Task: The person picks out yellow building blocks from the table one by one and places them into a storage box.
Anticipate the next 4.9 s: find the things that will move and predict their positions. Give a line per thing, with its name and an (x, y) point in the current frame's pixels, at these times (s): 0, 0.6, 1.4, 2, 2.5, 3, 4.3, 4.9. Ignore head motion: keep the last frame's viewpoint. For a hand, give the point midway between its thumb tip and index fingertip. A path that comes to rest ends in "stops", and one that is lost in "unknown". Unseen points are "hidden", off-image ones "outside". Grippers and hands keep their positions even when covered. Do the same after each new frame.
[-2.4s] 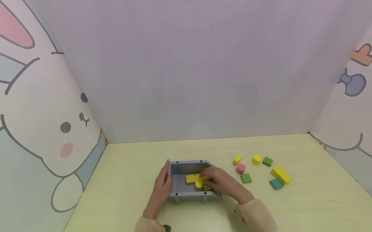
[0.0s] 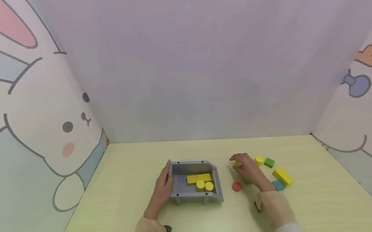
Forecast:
small yellow rectangular block: (238, 163) (239, 161) (239, 161) (239, 162) (238, 162) (234, 162) (220, 167) (212, 173)
right hand: (235, 163) (238, 162) (238, 161) (238, 161) (236, 161) (232, 162) (221, 167) (211, 173)

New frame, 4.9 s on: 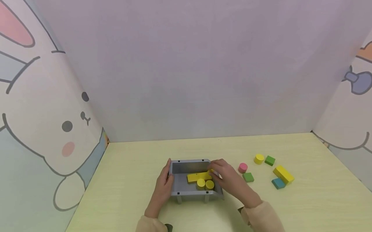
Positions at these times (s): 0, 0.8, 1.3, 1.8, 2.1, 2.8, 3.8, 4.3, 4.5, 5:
small yellow rectangular block: (212, 172) (201, 178) (196, 181) stops
right hand: (212, 171) (200, 180) (197, 182) (196, 182) (195, 183) (195, 183) (198, 180) (204, 178) (208, 176) (216, 170)

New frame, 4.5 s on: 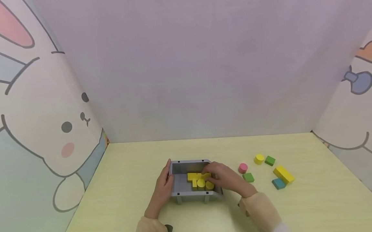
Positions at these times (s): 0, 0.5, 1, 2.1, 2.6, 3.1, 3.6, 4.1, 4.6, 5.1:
right hand: (208, 176) (216, 170) (228, 165) (247, 160) (252, 159) (254, 159) (258, 158) stops

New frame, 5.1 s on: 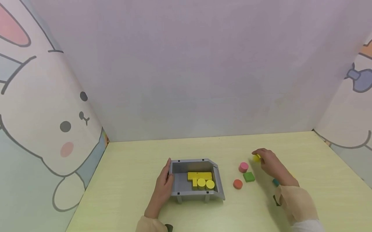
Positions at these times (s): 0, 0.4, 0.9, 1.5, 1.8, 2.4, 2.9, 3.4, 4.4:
yellow cylinder block: (257, 157) (253, 158) (249, 160) (239, 164) (234, 167) (223, 173) (213, 181) (207, 185) (203, 187)
right hand: (260, 156) (256, 156) (251, 158) (242, 162) (237, 166) (227, 171) (219, 179) (212, 185) (206, 184)

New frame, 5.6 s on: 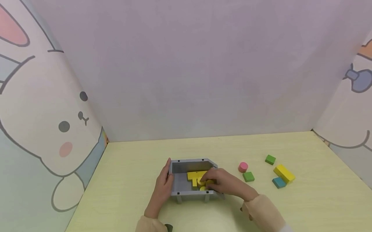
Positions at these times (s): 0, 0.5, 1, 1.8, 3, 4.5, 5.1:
right hand: (207, 184) (216, 178) (227, 173) (247, 170) (273, 169) (281, 170) (281, 169)

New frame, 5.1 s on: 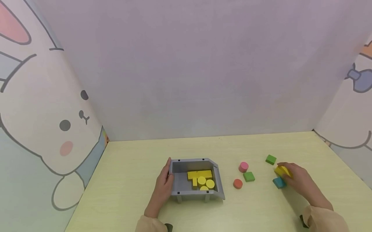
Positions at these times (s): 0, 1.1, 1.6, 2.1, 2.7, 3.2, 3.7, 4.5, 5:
long yellow rectangular block: (282, 171) (273, 167) (263, 167) (251, 168) (237, 169) (225, 171) (214, 174) (200, 180) (193, 181)
right hand: (282, 169) (273, 165) (264, 166) (254, 166) (239, 168) (228, 169) (218, 172) (203, 176) (198, 180)

